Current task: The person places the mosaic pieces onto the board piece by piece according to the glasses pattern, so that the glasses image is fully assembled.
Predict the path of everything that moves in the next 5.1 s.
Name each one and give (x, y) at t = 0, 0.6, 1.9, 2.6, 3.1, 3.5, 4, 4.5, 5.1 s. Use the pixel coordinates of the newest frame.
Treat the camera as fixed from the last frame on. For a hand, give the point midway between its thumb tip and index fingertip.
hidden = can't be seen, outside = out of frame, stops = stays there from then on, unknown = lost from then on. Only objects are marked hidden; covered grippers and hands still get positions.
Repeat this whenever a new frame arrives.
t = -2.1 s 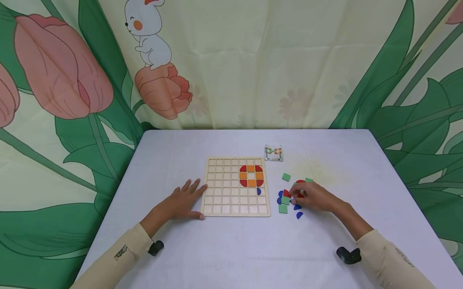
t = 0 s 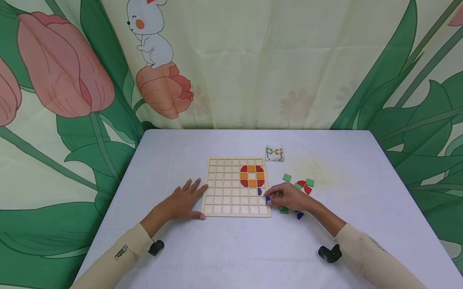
right hand: (268, 202) (264, 202) (264, 203) (280, 196) (283, 195) (282, 196) (283, 197) (280, 195) (278, 199)

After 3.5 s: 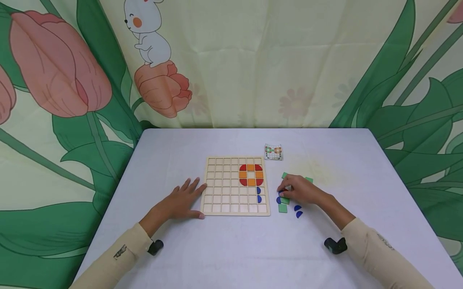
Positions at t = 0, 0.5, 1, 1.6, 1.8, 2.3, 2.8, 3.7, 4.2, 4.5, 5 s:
blue semicircle piece: (281, 193) (281, 194) (280, 192) (278, 193) (277, 194) (272, 196) (263, 200) (252, 209) stops
right hand: (282, 195) (282, 195) (279, 194) (277, 198) (275, 199) (270, 199) (264, 202) (254, 210) stops

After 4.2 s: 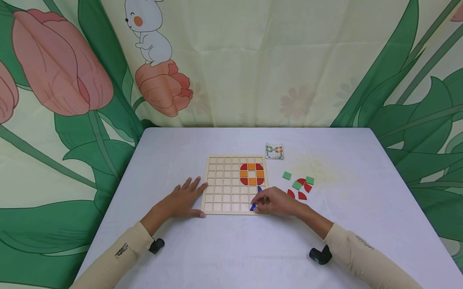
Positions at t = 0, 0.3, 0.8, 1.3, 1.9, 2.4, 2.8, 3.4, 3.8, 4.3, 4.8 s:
green square piece: (287, 175) (287, 175) (287, 175) (287, 175) (287, 175) (287, 175) (286, 176) (281, 178) (273, 177) (263, 174) (255, 173)
right hand: (255, 209) (254, 211) (257, 209) (275, 191) (291, 178) (290, 176) (289, 177) (283, 177) (277, 177) (266, 174) (259, 173)

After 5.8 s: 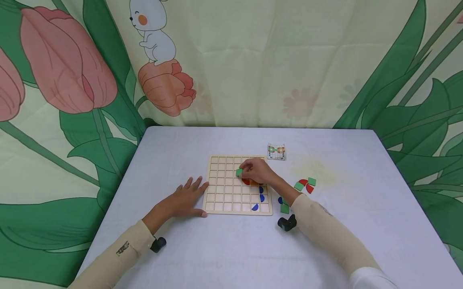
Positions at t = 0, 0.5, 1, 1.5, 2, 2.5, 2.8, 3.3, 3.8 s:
right hand: (242, 173) (240, 175) (240, 175) (241, 174) (266, 168) (302, 176) (312, 179) (313, 182) (315, 182)

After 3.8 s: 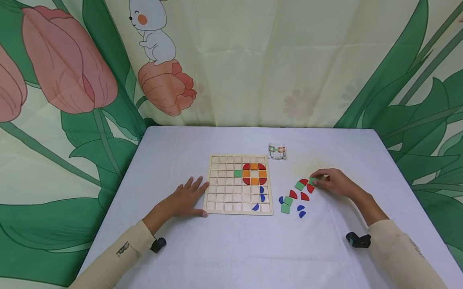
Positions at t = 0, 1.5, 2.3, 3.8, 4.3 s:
green square piece: (313, 181) (277, 174) (256, 171) (232, 172) (229, 173)
right hand: (315, 181) (282, 175) (259, 172) (234, 173) (231, 174)

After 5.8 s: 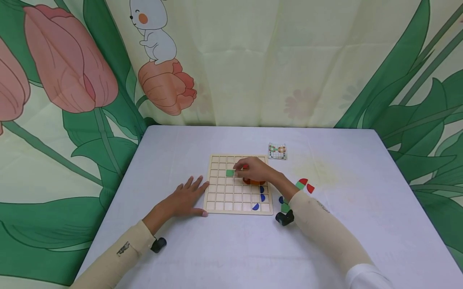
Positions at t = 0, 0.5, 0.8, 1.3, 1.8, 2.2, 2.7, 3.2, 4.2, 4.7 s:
red quarter-circle piece: (303, 181) (303, 182) (304, 182) (304, 182) (304, 180) (304, 179) (302, 175) (290, 171) (263, 170) (251, 168)
right hand: (237, 172) (266, 170) (290, 173) (306, 181) (307, 182) (306, 183) (302, 178) (291, 174) (265, 171) (252, 171)

